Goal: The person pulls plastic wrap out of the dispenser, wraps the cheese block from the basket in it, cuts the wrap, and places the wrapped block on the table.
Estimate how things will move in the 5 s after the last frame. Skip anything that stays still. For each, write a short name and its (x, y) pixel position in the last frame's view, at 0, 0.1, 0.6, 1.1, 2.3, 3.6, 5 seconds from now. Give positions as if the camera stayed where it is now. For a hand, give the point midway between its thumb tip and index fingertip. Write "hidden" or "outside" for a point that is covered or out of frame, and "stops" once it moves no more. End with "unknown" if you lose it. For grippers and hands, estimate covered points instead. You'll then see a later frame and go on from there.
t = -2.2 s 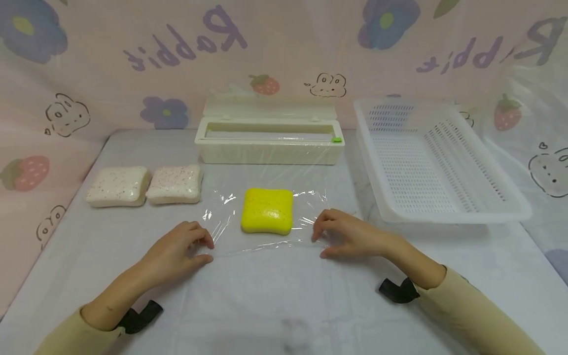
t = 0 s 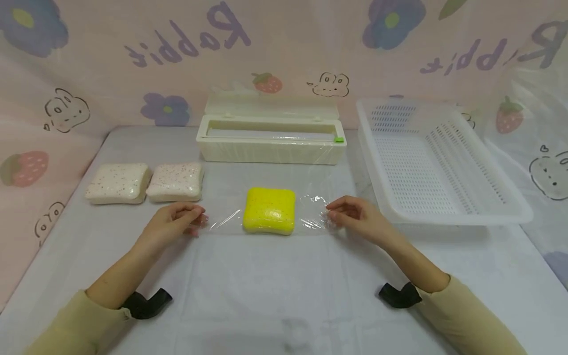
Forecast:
yellow cheese block: (270, 210) (270, 210) (270, 210) (269, 209) (272, 185) (273, 169) (273, 166)
clear plastic wrap sheet: (268, 204) (268, 205) (269, 206) (269, 206) (271, 184) (273, 169) (273, 169)
left hand: (205, 211) (206, 208) (245, 232) (248, 230) (253, 182) (256, 153) (227, 161)
right hand: (331, 214) (329, 211) (295, 234) (290, 230) (292, 178) (299, 160) (314, 160)

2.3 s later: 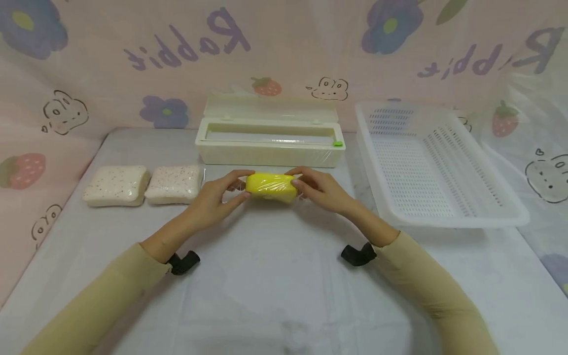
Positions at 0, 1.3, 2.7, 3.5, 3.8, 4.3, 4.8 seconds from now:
yellow cheese block: (272, 187) (273, 171) stops
clear plastic wrap sheet: (272, 186) (274, 171) (274, 171) (277, 169) (289, 170) stops
left hand: (253, 185) (256, 155) (226, 163) (220, 161) (217, 146) (247, 132) (305, 130)
right hand: (292, 180) (299, 163) (313, 162) (333, 158) (342, 147) (338, 143) (338, 144)

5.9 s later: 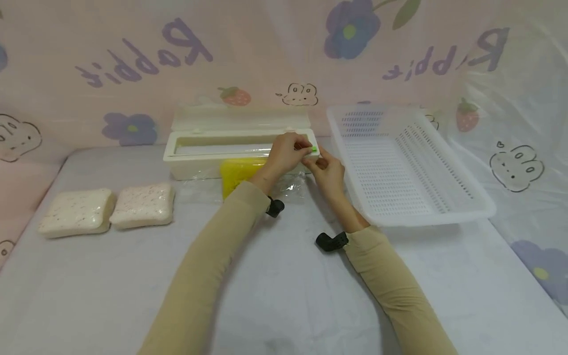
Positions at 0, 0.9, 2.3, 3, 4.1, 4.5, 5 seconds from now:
green sliding cutter: (312, 149) (307, 150) (270, 151) (252, 151) (205, 153) (197, 153) (190, 154)
left hand: (314, 147) (307, 148) (269, 150) (251, 150) (203, 152) (193, 153) (187, 152)

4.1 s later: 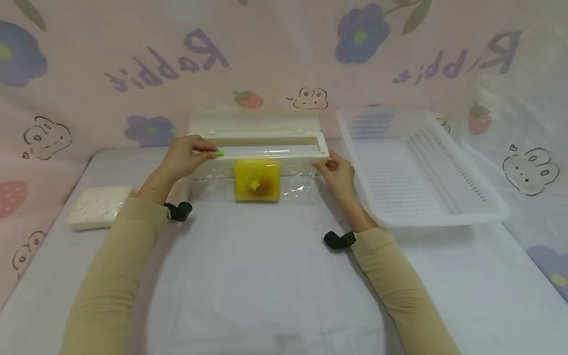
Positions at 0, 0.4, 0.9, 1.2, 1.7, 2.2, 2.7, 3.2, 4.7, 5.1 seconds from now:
yellow cheese block: (257, 180) (257, 180) (257, 180) (257, 180) (257, 180) (257, 180) (257, 180) (257, 180) (256, 187) (255, 198)
clear plastic wrap sheet: (257, 181) (257, 181) (257, 181) (257, 181) (257, 181) (257, 181) (257, 181) (257, 181) (257, 188) (260, 202)
green sliding cutter: (219, 154) (212, 153) (206, 154) (202, 154) (192, 154) (186, 153) stops
left hand: (217, 152) (208, 153) (202, 153) (199, 152) (188, 154) (182, 152) (190, 167) (223, 196) (239, 196) (237, 196)
right hand: (323, 153) (323, 153) (322, 153) (322, 153) (323, 153) (323, 153) (327, 151) (294, 154) (269, 177) (272, 193)

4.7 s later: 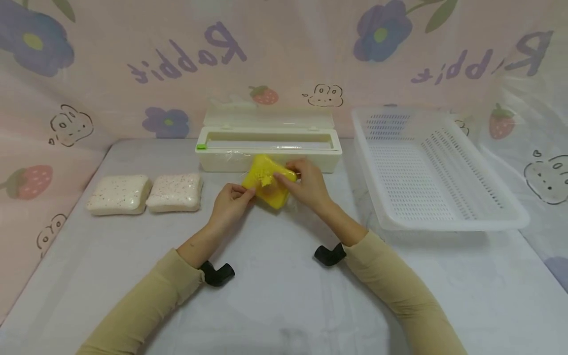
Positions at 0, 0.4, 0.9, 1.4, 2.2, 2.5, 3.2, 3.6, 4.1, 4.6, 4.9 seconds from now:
yellow cheese block: (269, 182) (268, 193) (267, 205) (271, 216) stops
clear plastic wrap sheet: (269, 183) (271, 198) (270, 211) (273, 222) (274, 224) (273, 224) (273, 225) (273, 224) (273, 225) (273, 230) (275, 233)
left hand: (251, 191) (249, 191) (249, 197) (255, 205) (257, 196) (261, 193) (264, 190) (265, 190) (264, 187) (268, 207) (268, 217)
right hand: (282, 173) (283, 189) (284, 203) (291, 216) (289, 193) (281, 193) (282, 192) (281, 191) (285, 184) (287, 197) (288, 205)

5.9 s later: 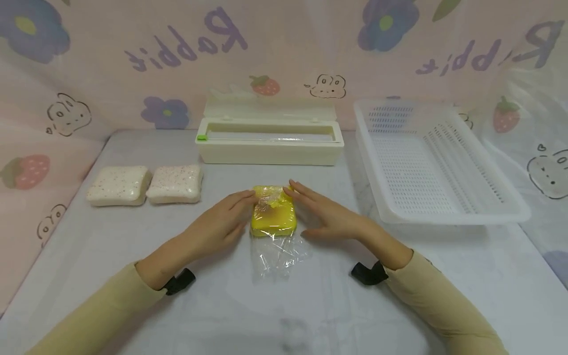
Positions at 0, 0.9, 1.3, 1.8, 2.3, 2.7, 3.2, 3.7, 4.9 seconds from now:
clear plastic wrap sheet: (275, 227) (273, 222) (273, 211) stops
left hand: (253, 213) (267, 227) (258, 224) (257, 222) (254, 224) (264, 225) (268, 226) (270, 226) (277, 224)
right hand: (296, 212) (281, 229) (291, 224) (299, 220) (302, 220) (300, 223) (291, 226) (291, 225) (286, 195)

